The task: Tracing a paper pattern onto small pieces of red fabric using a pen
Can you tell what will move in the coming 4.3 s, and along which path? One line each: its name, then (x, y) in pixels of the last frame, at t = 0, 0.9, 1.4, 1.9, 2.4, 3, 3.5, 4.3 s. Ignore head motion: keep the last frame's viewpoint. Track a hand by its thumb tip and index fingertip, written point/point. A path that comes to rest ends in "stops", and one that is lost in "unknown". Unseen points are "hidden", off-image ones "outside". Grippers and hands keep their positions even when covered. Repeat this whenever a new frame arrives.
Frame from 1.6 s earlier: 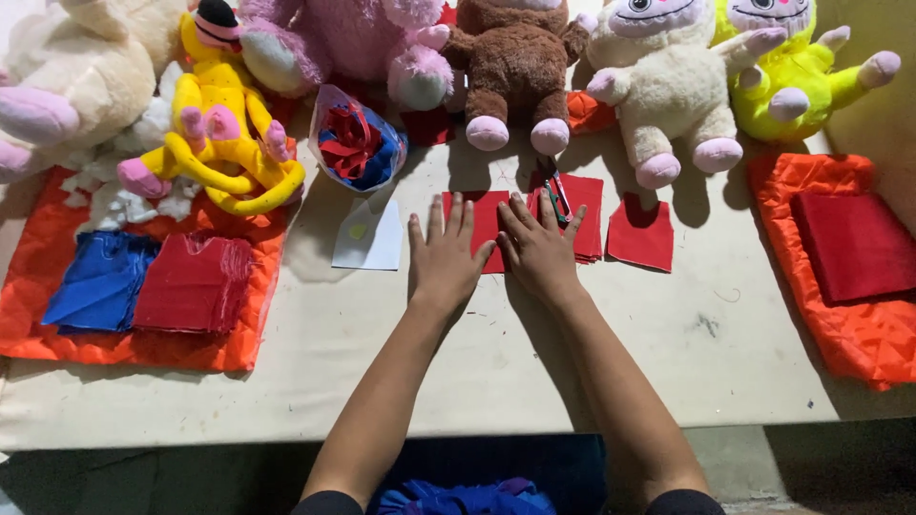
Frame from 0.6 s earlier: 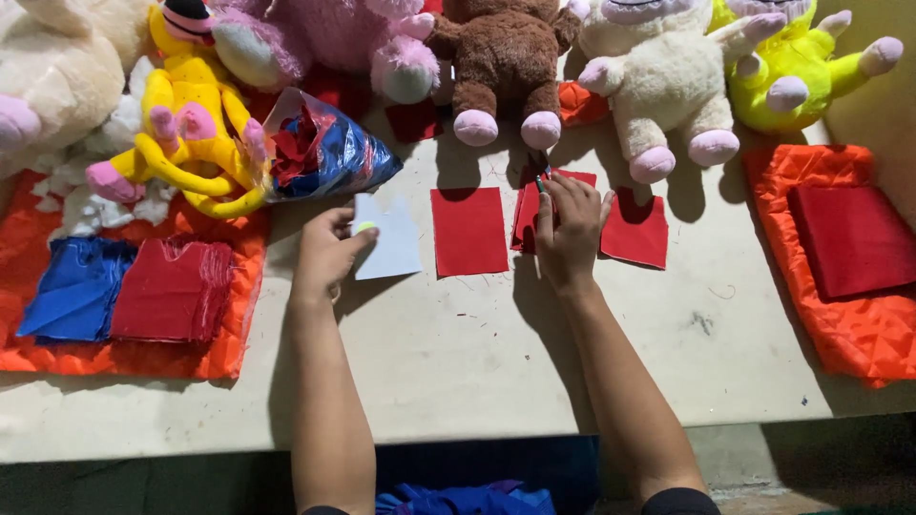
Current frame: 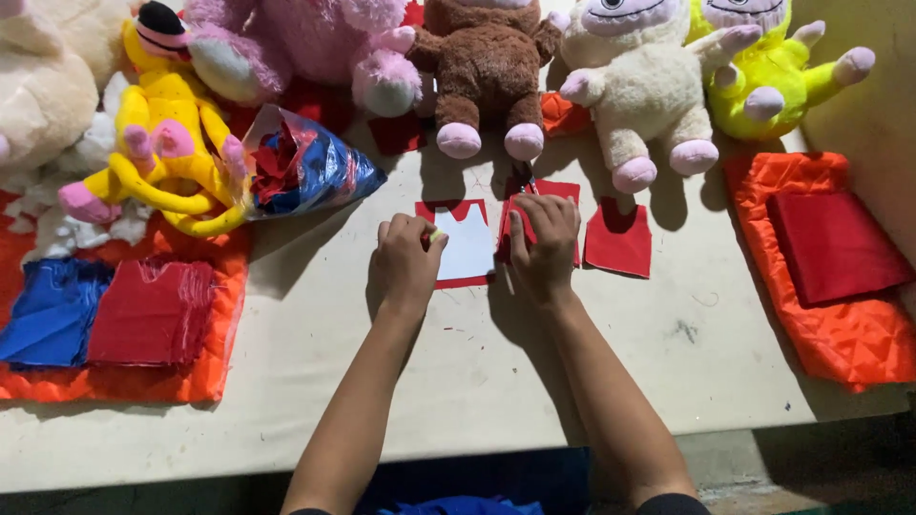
small yellow chalk: (432, 233) (500, 213) (508, 207) (508, 206) (511, 203) (514, 202) (510, 205) (500, 216)
left hand: (442, 239)/(432, 234) (492, 260)/(478, 230) (486, 256)/(477, 225) (488, 259)/(476, 227) (487, 258)/(475, 226) (486, 257)/(474, 227) stops

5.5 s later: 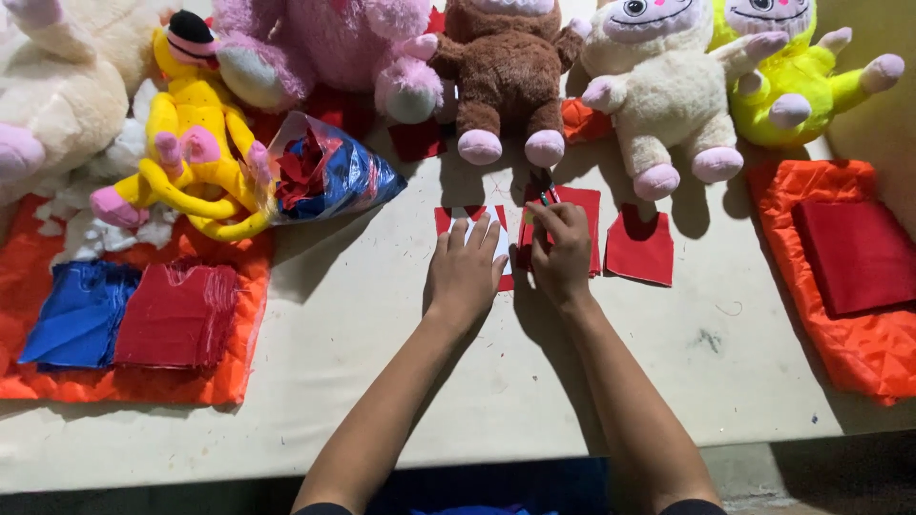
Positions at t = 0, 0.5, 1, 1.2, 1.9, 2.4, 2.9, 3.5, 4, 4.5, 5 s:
small yellow chalk: hidden (530, 193) (513, 200) (514, 202) (508, 225) (509, 224) (498, 210) (504, 220) (523, 217) (522, 261) (510, 270)
left hand: (503, 257)/(496, 227) (500, 257)/(495, 222) (500, 254)/(492, 217) (503, 254)/(494, 217) (500, 256)/(492, 217) (500, 256)/(491, 217) (490, 262)/(491, 219) (499, 255)/(493, 217) (502, 254)/(493, 218) (490, 255)/(495, 229) (466, 259)/(486, 241)
right hand: (539, 220)/(530, 208) (538, 193)/(536, 189) (516, 202)/(521, 191) (519, 203)/(515, 186) (513, 217)/(506, 211) (513, 224)/(510, 217) (501, 204)/(503, 199) (509, 218)/(505, 209) (525, 218)/(524, 209) (531, 261)/(524, 255) (517, 272)/(515, 270)

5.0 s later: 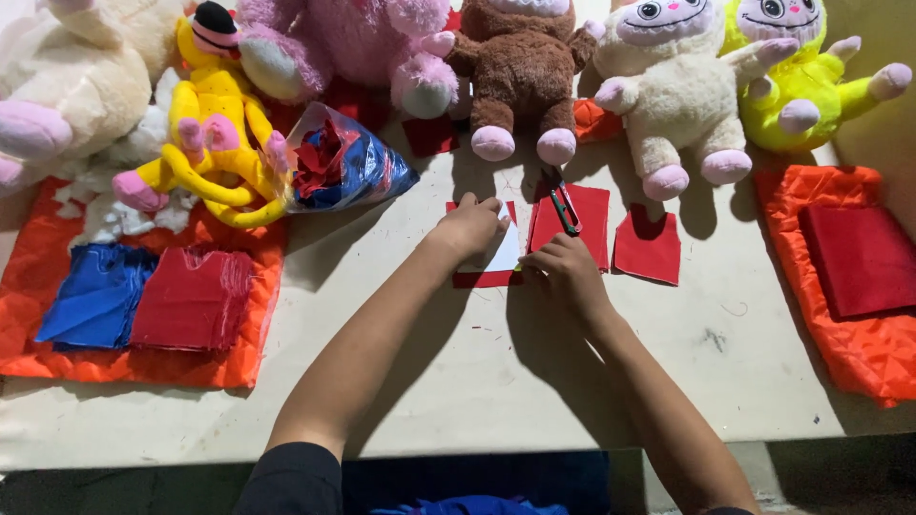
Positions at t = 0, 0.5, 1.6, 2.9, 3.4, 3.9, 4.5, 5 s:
small yellow chalk: (518, 266) (491, 267) (512, 258) (547, 213) hidden hidden (479, 207) (481, 206)
left hand: (476, 255)/(495, 237) (480, 251)/(493, 235) (470, 266)/(494, 234) (494, 263)/(501, 244) (495, 272)/(498, 260) (494, 269)/(491, 266) stops
right hand: (525, 269)/(524, 266) (498, 271)/(497, 268) (519, 260)/(514, 256) (556, 214)/(547, 208) (508, 193)/(500, 196) (508, 191)/(506, 205) (498, 208)/(495, 212) (489, 210)/(499, 210)

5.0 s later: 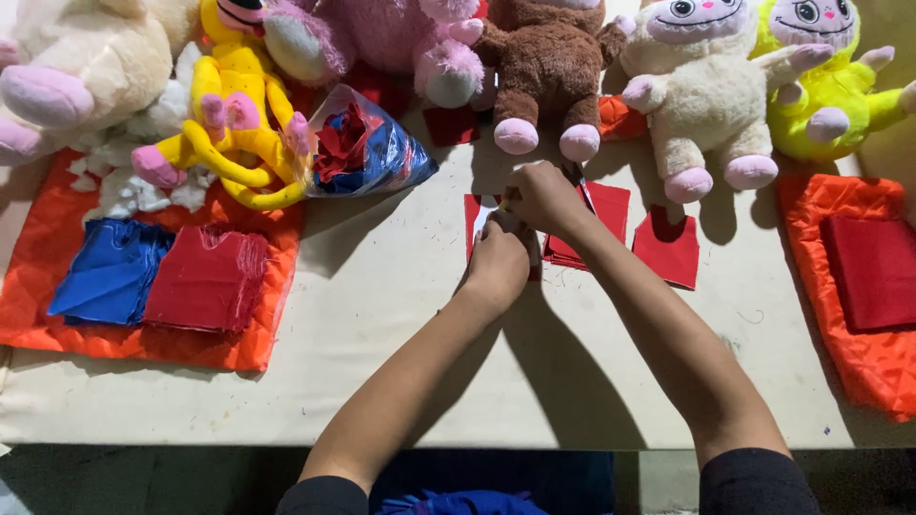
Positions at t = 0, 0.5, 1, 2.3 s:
small yellow chalk: (499, 200) (508, 182) (501, 202) (508, 216)
right hand: (507, 204)/(517, 205) (508, 183)/(506, 179) (509, 204)/(507, 201) (509, 214)/(507, 204)

